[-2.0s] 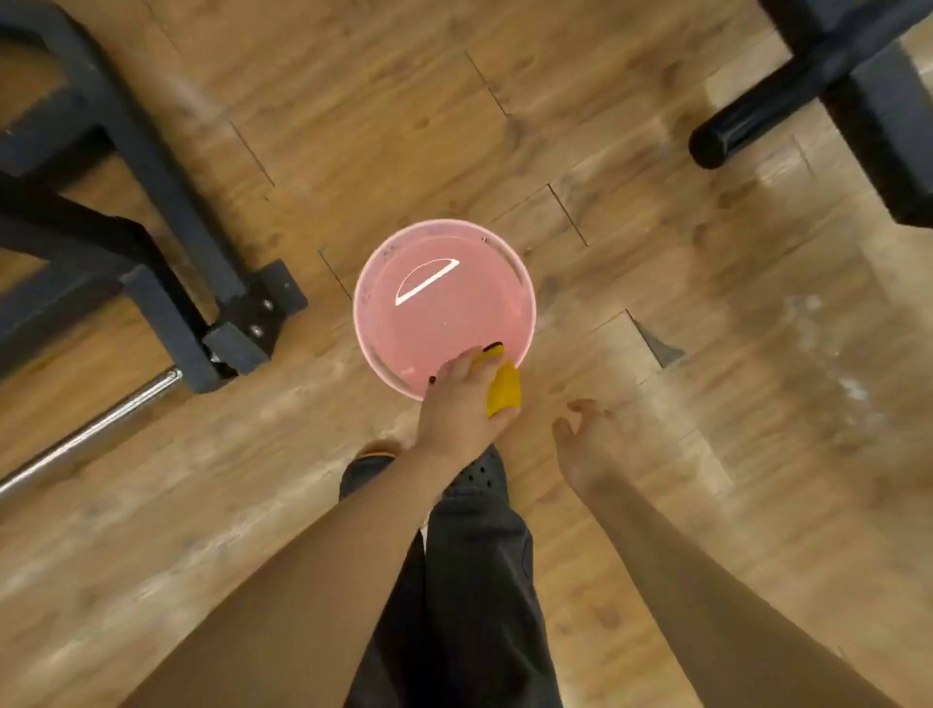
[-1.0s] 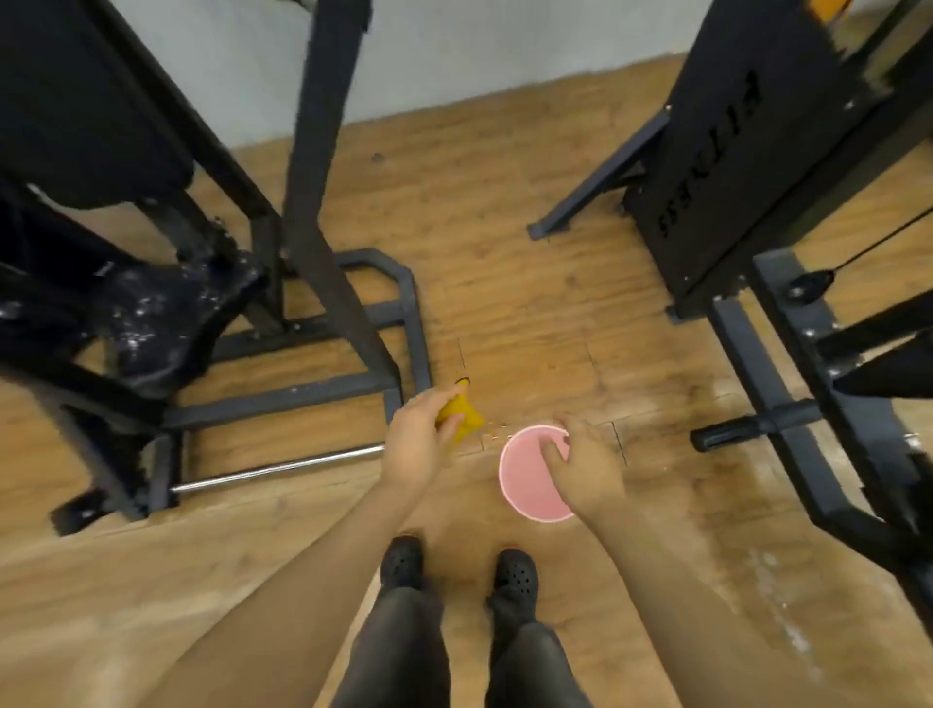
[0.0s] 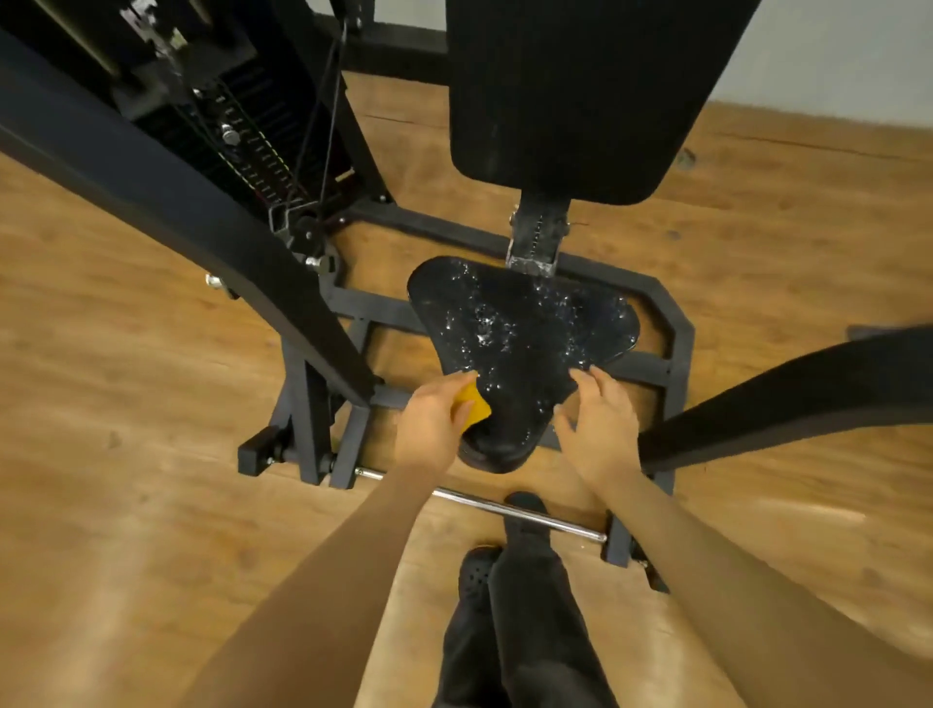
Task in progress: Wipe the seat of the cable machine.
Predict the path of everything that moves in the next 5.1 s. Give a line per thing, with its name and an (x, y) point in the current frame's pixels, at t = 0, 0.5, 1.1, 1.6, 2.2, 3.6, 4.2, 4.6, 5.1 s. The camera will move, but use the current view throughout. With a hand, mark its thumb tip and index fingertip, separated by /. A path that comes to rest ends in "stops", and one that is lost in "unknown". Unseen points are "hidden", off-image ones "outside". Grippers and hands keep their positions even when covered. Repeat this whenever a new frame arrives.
yellow sponge with black loop: (469, 406) (463, 290) (449, 287) (444, 252) (467, 260) (502, 275) (491, 306) (439, 271) (465, 346)
left hand: (466, 403)/(470, 373) (481, 290)/(472, 273) (470, 308)/(466, 283) (456, 246)/(447, 261) (480, 269)/(480, 250) (523, 291)/(520, 265) (511, 329)/(512, 302) (456, 286)/(451, 262) (480, 369)/(484, 337)
right hand: (559, 405)/(575, 368) (517, 322)/(537, 296) (516, 326)/(539, 303) (516, 326)/(539, 301) (516, 325)/(540, 301) (561, 329)/(585, 308) (562, 329)/(586, 308) (562, 329)/(586, 309) (555, 335)/(576, 310)

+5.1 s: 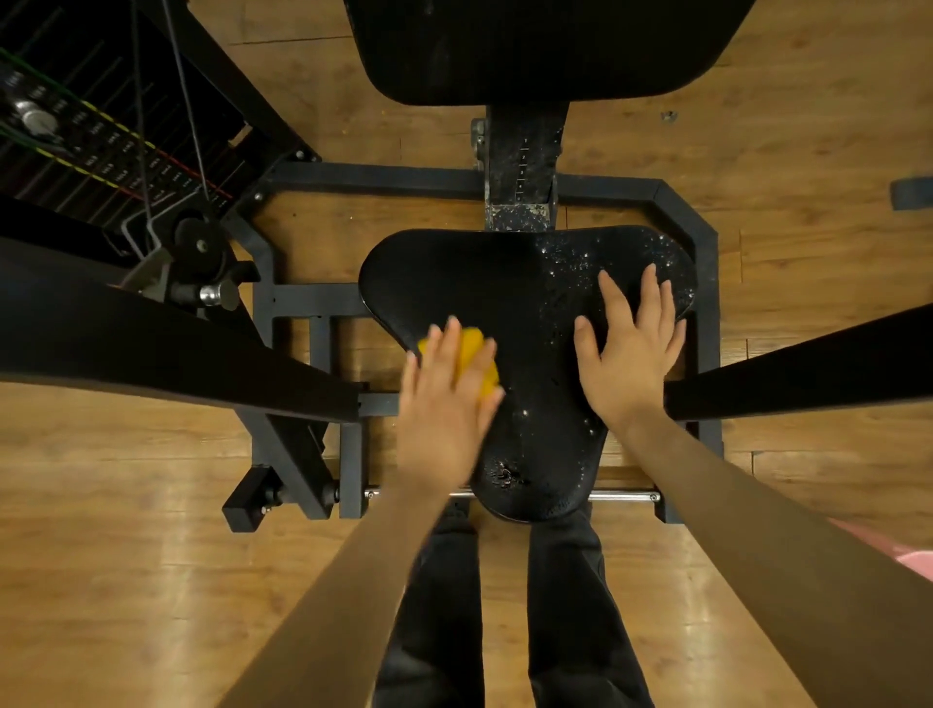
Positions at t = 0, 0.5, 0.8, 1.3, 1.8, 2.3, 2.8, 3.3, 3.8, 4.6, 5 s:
yellow sponge with black loop: (464, 362) (498, 467) (459, 333) (500, 434) (483, 413) (510, 425) (526, 447) (539, 327) (556, 434) (604, 382) (627, 364)
left hand: (492, 391)/(485, 341) (534, 501)/(516, 442) (494, 356)/(479, 310) (527, 461)/(524, 403) (449, 338)/(448, 295) (458, 345)/(450, 295) (459, 347)/(451, 297) (460, 346)/(452, 296) (459, 347)/(449, 297) (463, 335)/(450, 294) (477, 318)/(464, 277)
right hand: (584, 317)/(606, 272) (567, 378)/(574, 335) (567, 383)/(573, 338) (585, 378)/(587, 338) (455, 443)/(462, 387) (492, 440)/(504, 392) (492, 481)/(516, 421) (505, 347)/(537, 296) (523, 450)/(554, 401) (572, 390)/(620, 350) (593, 371)/(647, 339)

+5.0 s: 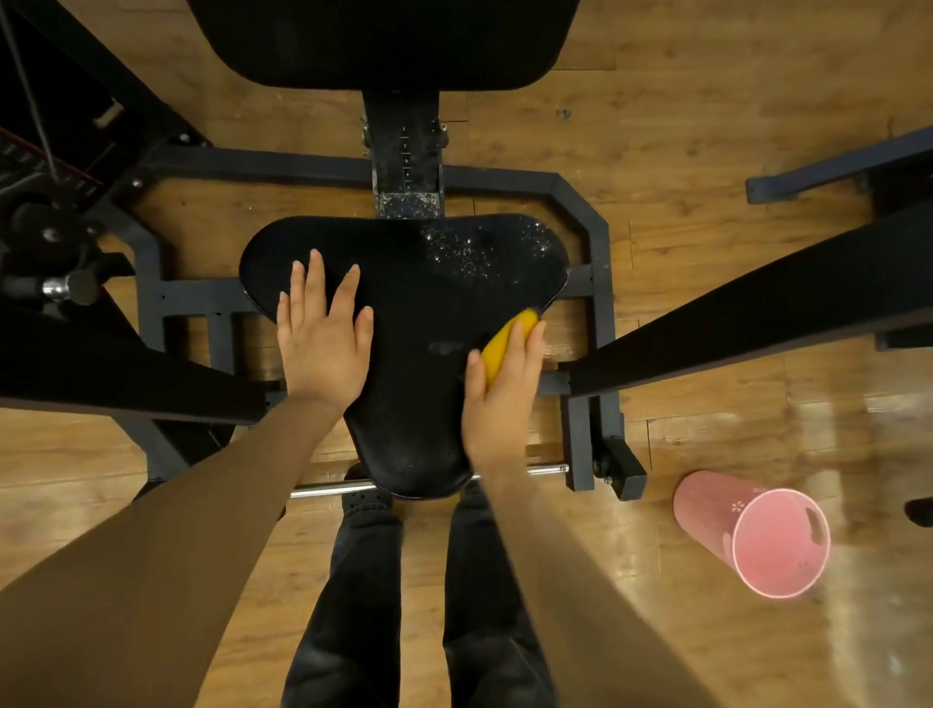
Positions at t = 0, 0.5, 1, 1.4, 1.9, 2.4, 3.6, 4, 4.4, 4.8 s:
yellow sponge with black loop: (506, 343) (543, 277) (500, 317) (534, 253) (520, 249) (463, 354) (470, 235) (460, 354) (436, 240) (458, 345)
right hand: (475, 351)/(524, 319) (527, 267)/(572, 250) (478, 322)/(516, 290) (519, 250)/(558, 227) (503, 251)/(539, 224) (433, 369)/(466, 326) (459, 228)/(482, 198) (433, 374)/(456, 325) (423, 247)/(438, 201) (435, 368)/(453, 318)

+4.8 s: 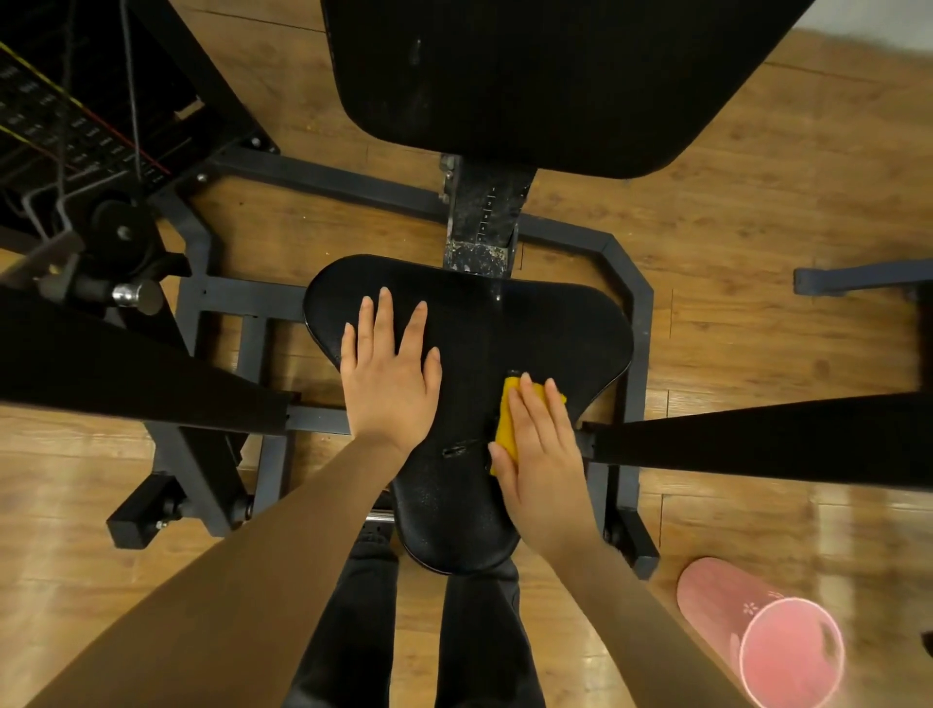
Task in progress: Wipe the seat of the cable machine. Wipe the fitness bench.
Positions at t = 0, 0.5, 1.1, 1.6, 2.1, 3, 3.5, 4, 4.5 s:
yellow sponge with black loop: (516, 416) (491, 306) (535, 341) (525, 472) outside outside outside outside outside
left hand: (429, 346)/(413, 304) (430, 347)/(416, 305) (425, 347)/(415, 305) (406, 386)/(393, 343) outside outside outside outside outside
right hand: (491, 438)/(513, 385) (480, 329)/(489, 277) (510, 351)/(541, 306) (509, 480)/(537, 426) outside outside outside outside outside

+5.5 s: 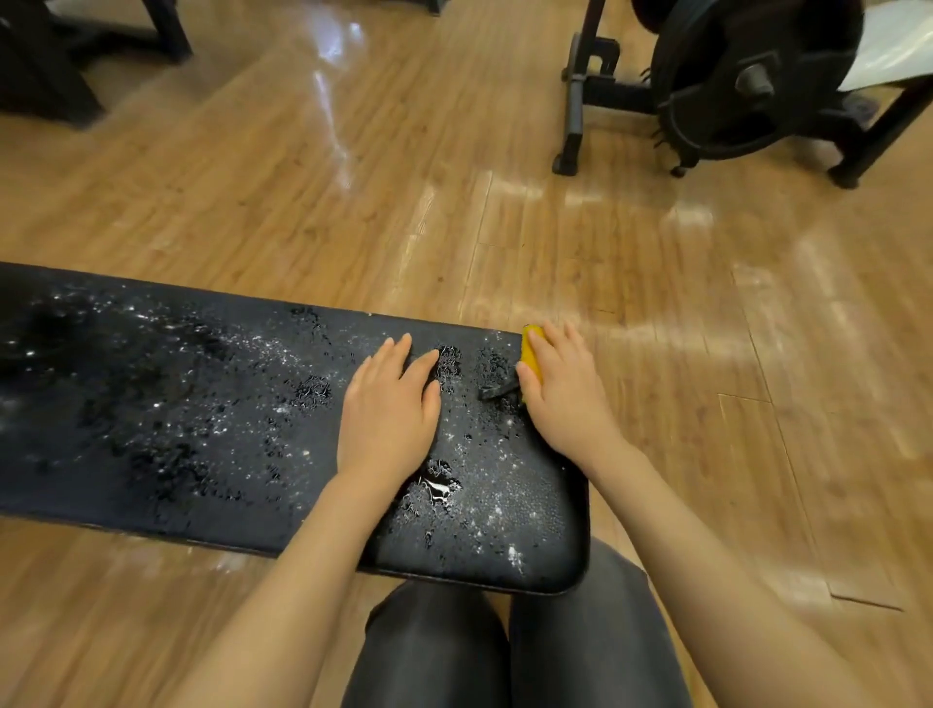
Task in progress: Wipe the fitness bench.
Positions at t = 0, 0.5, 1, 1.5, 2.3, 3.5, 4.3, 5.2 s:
yellow sponge with black loop: (532, 355) (531, 366) (544, 451) (494, 348) (492, 400) (511, 370) (511, 368) (481, 535)
left hand: (431, 377)/(429, 347) (431, 378)/(429, 346) (430, 377)/(428, 343) (431, 376)/(430, 345) (389, 394)/(386, 359) (389, 394)/(387, 359) (388, 393)/(386, 360) (353, 405)/(346, 368)
right hand: (521, 360)/(534, 327) (521, 371)/(530, 340) (530, 470)/(528, 415) (488, 352)/(489, 316) (496, 415)/(475, 370) (501, 381)/(508, 340) (501, 374)/(513, 337) (456, 568)/(464, 489)

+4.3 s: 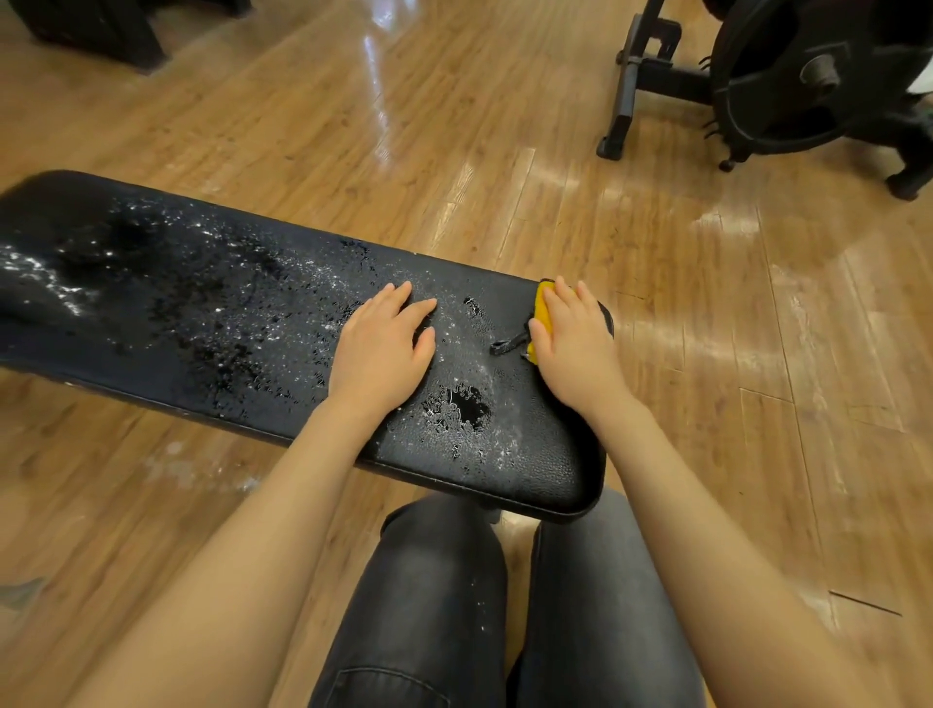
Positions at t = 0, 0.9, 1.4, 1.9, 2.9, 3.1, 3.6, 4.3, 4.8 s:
yellow sponge with black loop: (544, 317) (503, 453) (482, 318) (476, 327) (420, 266) (467, 324) (389, 266) (402, 282) (455, 360)
left hand: (427, 323)/(427, 294) (394, 329)/(390, 296) (368, 344)/(362, 314) (369, 345)/(363, 314) (368, 345)/(364, 311) (368, 344)/(364, 311) (370, 347)/(363, 316) (369, 346)/(362, 314) (335, 339)/(324, 304)
right hand: (534, 320)/(549, 289) (479, 475)/(491, 413) (473, 325)/(490, 289) (466, 333)/(475, 295) (411, 279)/(409, 256) (466, 345)/(452, 311) (394, 279)/(383, 248) (403, 291)/(396, 260) (449, 375)/(439, 339)

